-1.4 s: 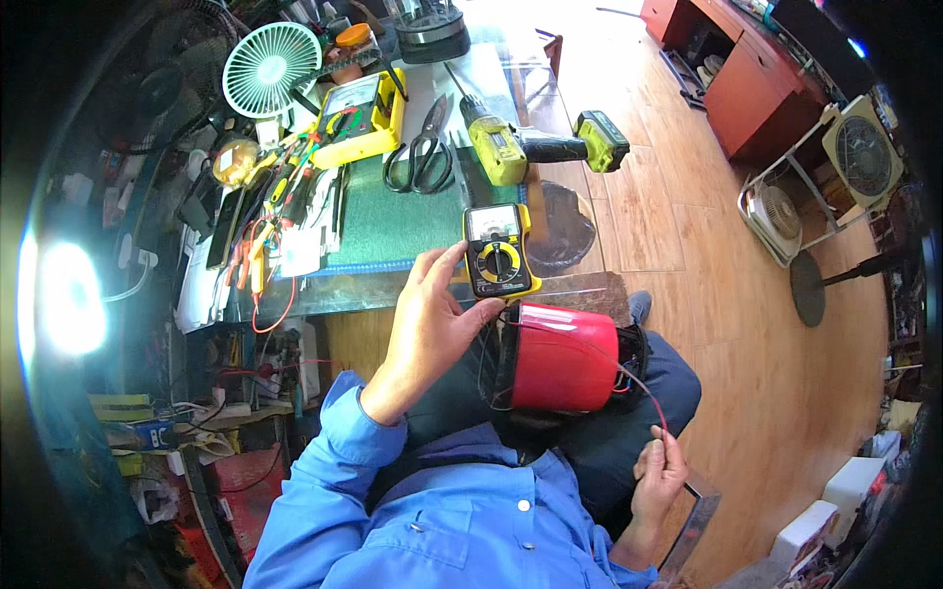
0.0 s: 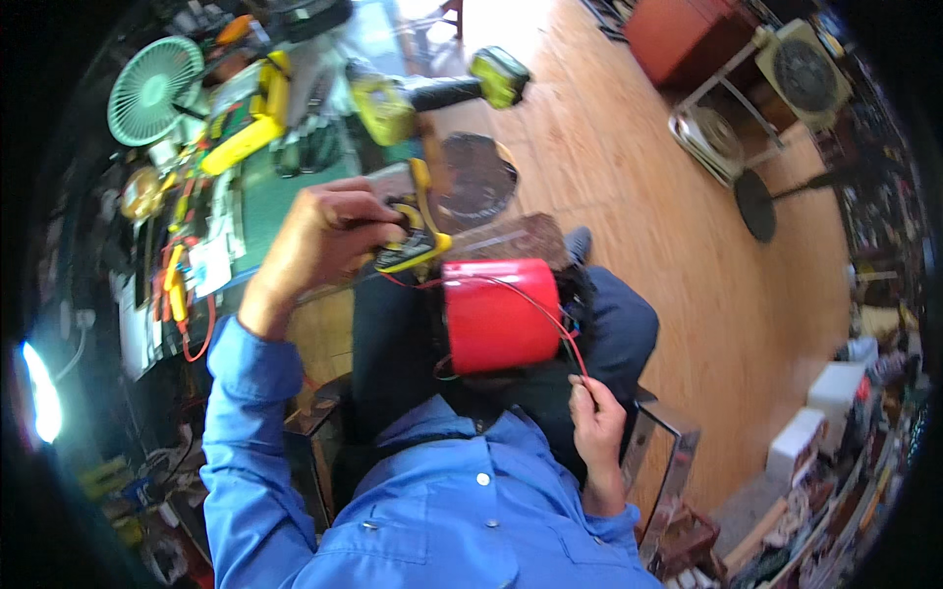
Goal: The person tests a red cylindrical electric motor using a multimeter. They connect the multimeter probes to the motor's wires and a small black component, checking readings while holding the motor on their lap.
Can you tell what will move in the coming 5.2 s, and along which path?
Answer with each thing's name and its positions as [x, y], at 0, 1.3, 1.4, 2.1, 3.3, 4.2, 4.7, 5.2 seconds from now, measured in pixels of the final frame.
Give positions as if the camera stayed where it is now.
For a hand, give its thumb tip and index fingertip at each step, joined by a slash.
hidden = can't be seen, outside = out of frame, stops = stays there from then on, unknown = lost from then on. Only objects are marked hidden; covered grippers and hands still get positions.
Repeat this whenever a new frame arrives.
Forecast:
red multimeter probe: [581, 364] [556, 375] [561, 368] [540, 393] [589, 336] [591, 277] hidden hidden
black multimeter probe: hidden [537, 397] [536, 393] [516, 371] hidden hidden hidden hidden
left hand: [394, 234]/[395, 220] [533, 416]/[534, 419] [530, 409]/[529, 414] [524, 401]/[517, 393] [434, 260]/[434, 256] [456, 235]/[458, 227] [440, 259]/[444, 250] [386, 259]/[392, 249]
right hand: [577, 390]/[572, 379] [544, 385]/[530, 378] [550, 382]/[534, 380] [555, 381]/[560, 380] [595, 334]/[575, 350] [581, 273]/[566, 289] [536, 235]/[521, 238] [589, 217]/[573, 205]

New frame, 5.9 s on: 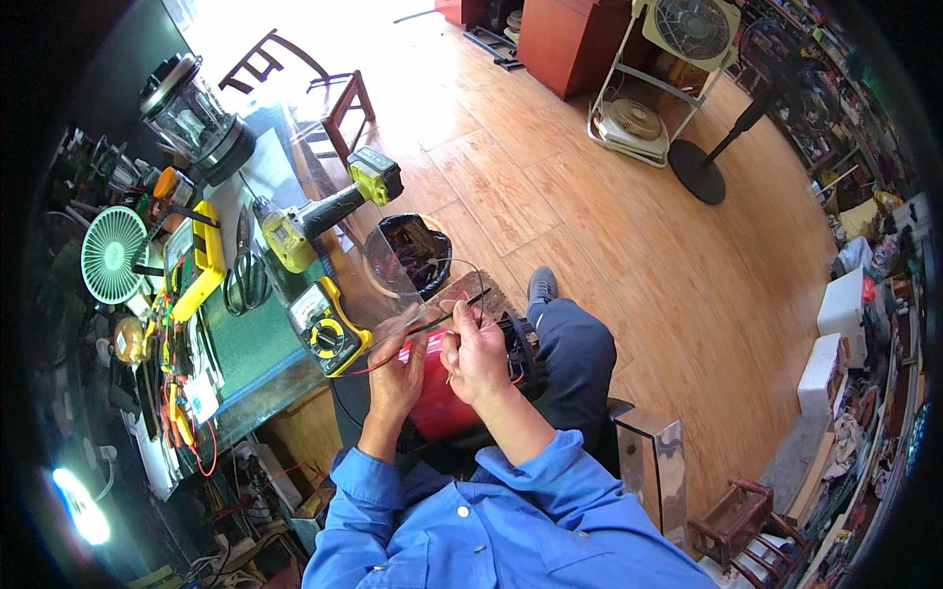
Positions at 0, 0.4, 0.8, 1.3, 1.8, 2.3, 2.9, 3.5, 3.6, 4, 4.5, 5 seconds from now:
red multimeter probe: hidden hidden hidden hidden [559, 330] [526, 375] [482, 431] [447, 430] [442, 431] stops
black multimeter probe: hidden hidden hidden hidden hidden hidden [480, 447] [484, 411] [482, 412] [481, 416] [474, 418] [469, 421]
black power plug with cord: hidden [504, 280] [513, 276] [472, 296] [442, 370] [463, 414] [419, 432] [418, 432] [419, 434] [422, 441] [414, 437] [408, 436]
left hand: [419, 337]/[409, 312] [396, 378]/[363, 344] [344, 411]/[340, 404] [430, 420]/[424, 391] [370, 425]/[371, 413] [390, 461]/[394, 443] [415, 440]/[427, 424] [408, 439]/[418, 414] [408, 439]/[419, 416] stops
right hand: [467, 298]/[449, 301] [496, 293]/[477, 293] [517, 286]/[504, 285] [484, 314]/[464, 318] [586, 289]/[555, 292] [464, 375]/[443, 392] [488, 378]/[466, 408] [467, 411]/[464, 414] [463, 413]/[463, 415] [454, 416]/[457, 417] [450, 420]/[454, 422] [455, 428]/[448, 424]

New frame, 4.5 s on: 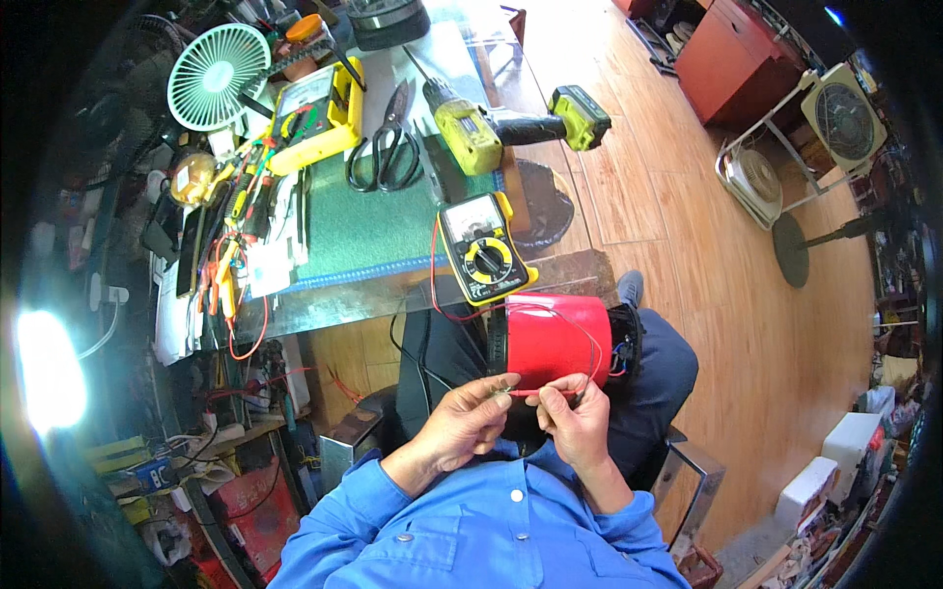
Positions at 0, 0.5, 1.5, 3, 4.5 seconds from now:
red multimeter probe: [530, 392] [527, 388] [530, 403] [493, 367] [503, 355]
black multimeter probe: [570, 396] [558, 396] [562, 411] [647, 391] [627, 385]
black power plug with cord: [501, 393] [492, 389] [511, 404] [460, 367] [471, 360]
left hand: [504, 395]/[518, 380] [498, 388]/[509, 380] [517, 413]/[524, 397] [465, 368]/[472, 357] [476, 364]/[480, 349]
right hand: [547, 389]/[545, 393] [541, 398]/[534, 391] [544, 408]/[537, 400] [639, 385]/[638, 377] [618, 376]/[625, 366]

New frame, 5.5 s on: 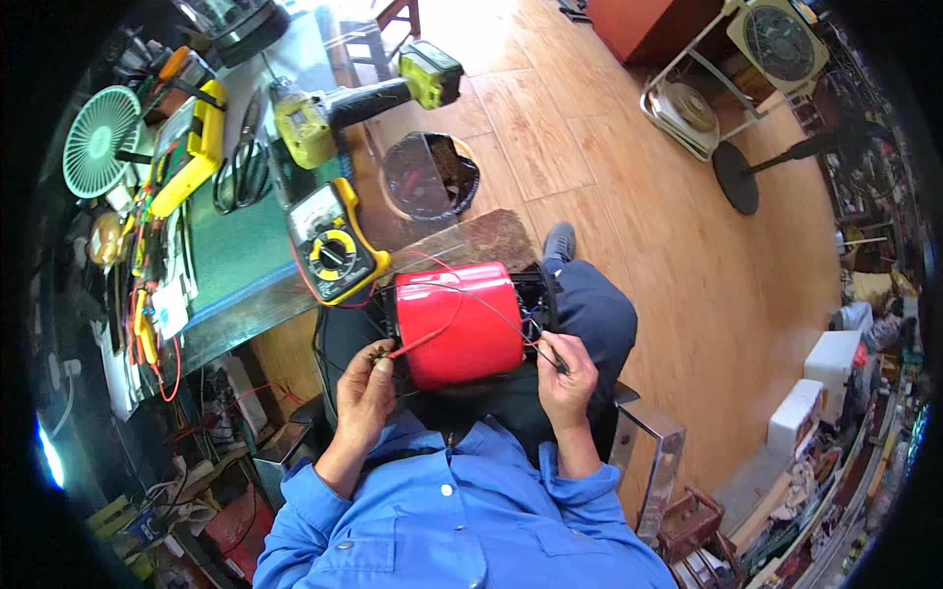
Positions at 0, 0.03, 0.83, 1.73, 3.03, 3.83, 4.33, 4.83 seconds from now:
red multimeter probe: [414, 343] [413, 342] [410, 346] [446, 394] [472, 392] [461, 391] [456, 390] [465, 391]
black multimeter probe: [554, 356] [554, 356] [571, 356] [476, 360] [497, 365] [514, 361] [556, 357] [557, 353]
black power plug with cord: [380, 356] [379, 355] [377, 355] [416, 396] [443, 393] [428, 392] stops
left hand: [386, 358]/[392, 342] [384, 357]/[391, 341] [381, 358]/[387, 343] [424, 405]/[431, 382] [435, 400]/[451, 379] [421, 394]/[428, 385] [419, 390]/[425, 383] [426, 390]/[433, 383]
right hand: [543, 346]/[546, 335] [542, 346]/[545, 335] [561, 348]/[561, 336] [467, 389]/[466, 380] [487, 386]/[491, 386] [518, 375]/[516, 346] [544, 348]/[546, 334] [549, 341]/[550, 329]

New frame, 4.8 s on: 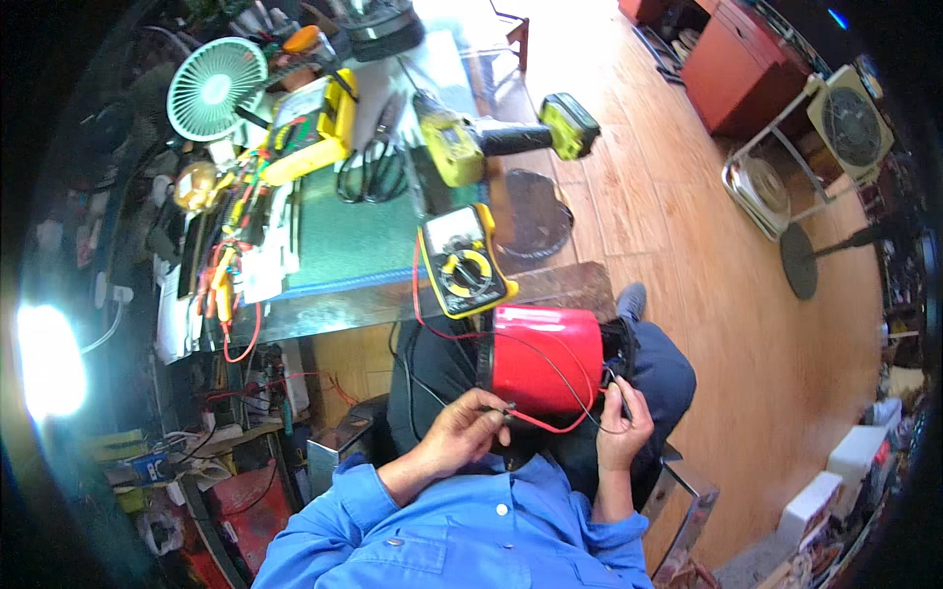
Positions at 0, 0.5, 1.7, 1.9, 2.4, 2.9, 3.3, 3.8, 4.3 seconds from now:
red multimeter probe: [533, 421] [533, 420] [527, 429] [523, 428] [532, 427] [619, 396] [672, 384] [651, 384] [629, 371]
black multimeter probe: [620, 401] [622, 399] [553, 419] [545, 422] [556, 443] [623, 434] [659, 408] [645, 427] [632, 406]
black power plug with cord: [504, 412] [502, 413] [501, 417] [498, 417] [484, 409] [404, 375] [426, 402] [437, 406] [451, 411]
left hand: [498, 414]/[505, 409] [499, 414]/[506, 410] [492, 418]/[498, 413] [489, 415]/[496, 410] [482, 415]/[488, 396] [409, 388]/[411, 375] [440, 411]/[433, 415] [449, 414]/[445, 412] [454, 418]/[452, 402]
right hand: [615, 388]/[618, 378] [614, 389]/[617, 378] [539, 446]/[547, 430] [533, 445]/[540, 433] [540, 442]/[546, 435] [614, 414]/[613, 413] [662, 402]/[655, 399] [640, 397]/[636, 403] [623, 381]/[624, 381]

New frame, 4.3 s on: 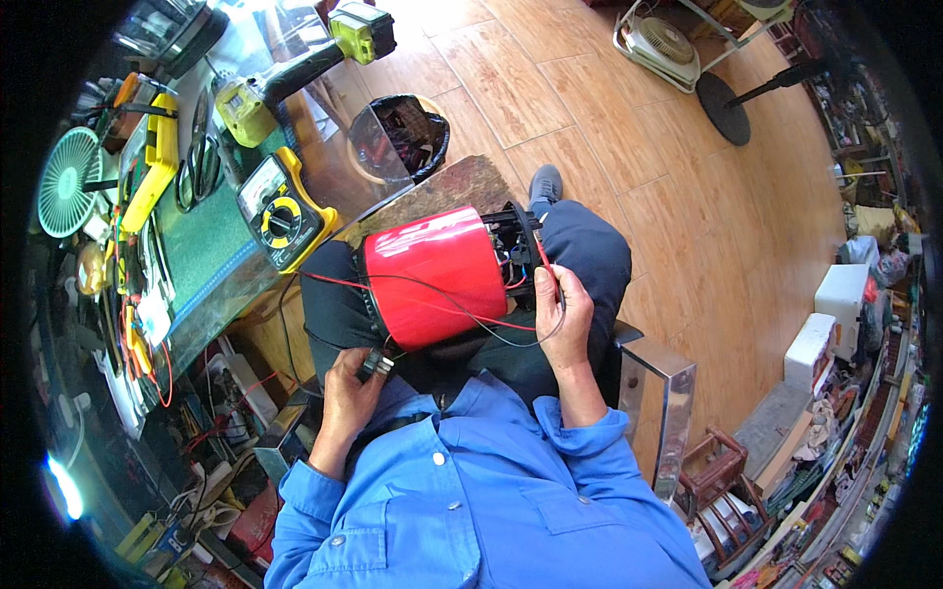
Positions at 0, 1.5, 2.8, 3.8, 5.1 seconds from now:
red cylindrical electric motor: [438, 277] [436, 271] [443, 270] [434, 256] [416, 271]
red multimeter probe: [544, 258] [540, 249] [566, 211] [546, 212] [538, 229]
black multimeter probe: [561, 296] [552, 284] hidden hidden [551, 270]
black power plug with cord: [377, 364] [363, 355] [373, 295] [348, 276] [326, 321]
left hand: [382, 370]/[375, 355] [377, 350]/[375, 351] [380, 317]/[384, 296] [365, 282]/[368, 274] [349, 334]/[348, 311]
right hand: [539, 271]/[543, 271] [525, 263]/[537, 266] [567, 210]/[568, 226] [552, 214]/[547, 225] [539, 235]/[534, 246]

